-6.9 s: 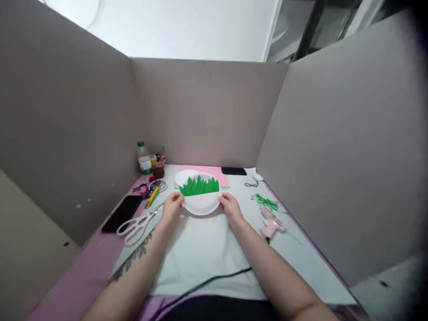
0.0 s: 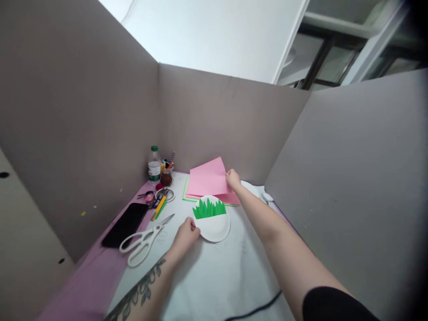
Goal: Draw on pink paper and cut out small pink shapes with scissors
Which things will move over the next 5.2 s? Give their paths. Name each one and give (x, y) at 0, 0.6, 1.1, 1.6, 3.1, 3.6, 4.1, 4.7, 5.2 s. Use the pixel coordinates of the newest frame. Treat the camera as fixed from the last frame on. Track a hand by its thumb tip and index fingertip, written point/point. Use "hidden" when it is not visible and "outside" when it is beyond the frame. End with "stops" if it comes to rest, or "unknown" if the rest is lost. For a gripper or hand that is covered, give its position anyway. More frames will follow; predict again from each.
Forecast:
paper plate with green paper grass: (212, 218) (199, 198) (203, 190) (204, 186) stops
pink paper sheet: (209, 179) (243, 185) (269, 182) (216, 221) (206, 216) (222, 219) (222, 219) (217, 221) (215, 221)
blue pencil: (171, 160) (171, 160) (171, 160) (171, 160) (186, 135) (337, 203) (253, 231) (248, 233) (247, 237)
left hand: (195, 232)/(195, 229) (193, 211)/(191, 207) (201, 203)/(197, 199) (212, 220)/(205, 206) (207, 258)/(208, 251) (222, 269)/(229, 253) unknown
right hand: (224, 175)/(226, 175) (263, 184)/(265, 181) (290, 184)/(292, 184) (222, 236)/(220, 228) (189, 142)/(186, 132) (318, 178)/(301, 177) (240, 221)/(233, 237) (235, 221)/(228, 231) (235, 224)/(227, 238)

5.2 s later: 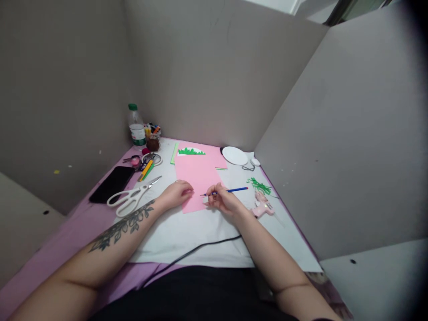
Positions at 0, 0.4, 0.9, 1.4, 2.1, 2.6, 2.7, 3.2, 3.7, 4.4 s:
blue pencil: (225, 192) (222, 192) (221, 188) (217, 191) stops
left hand: (193, 193)/(195, 192) (192, 195)/(197, 197) (192, 203)/(199, 192) stops
right hand: (216, 182)/(208, 193) (206, 192)/(212, 197) (208, 181)/(208, 188) (200, 192)/(207, 196) stops

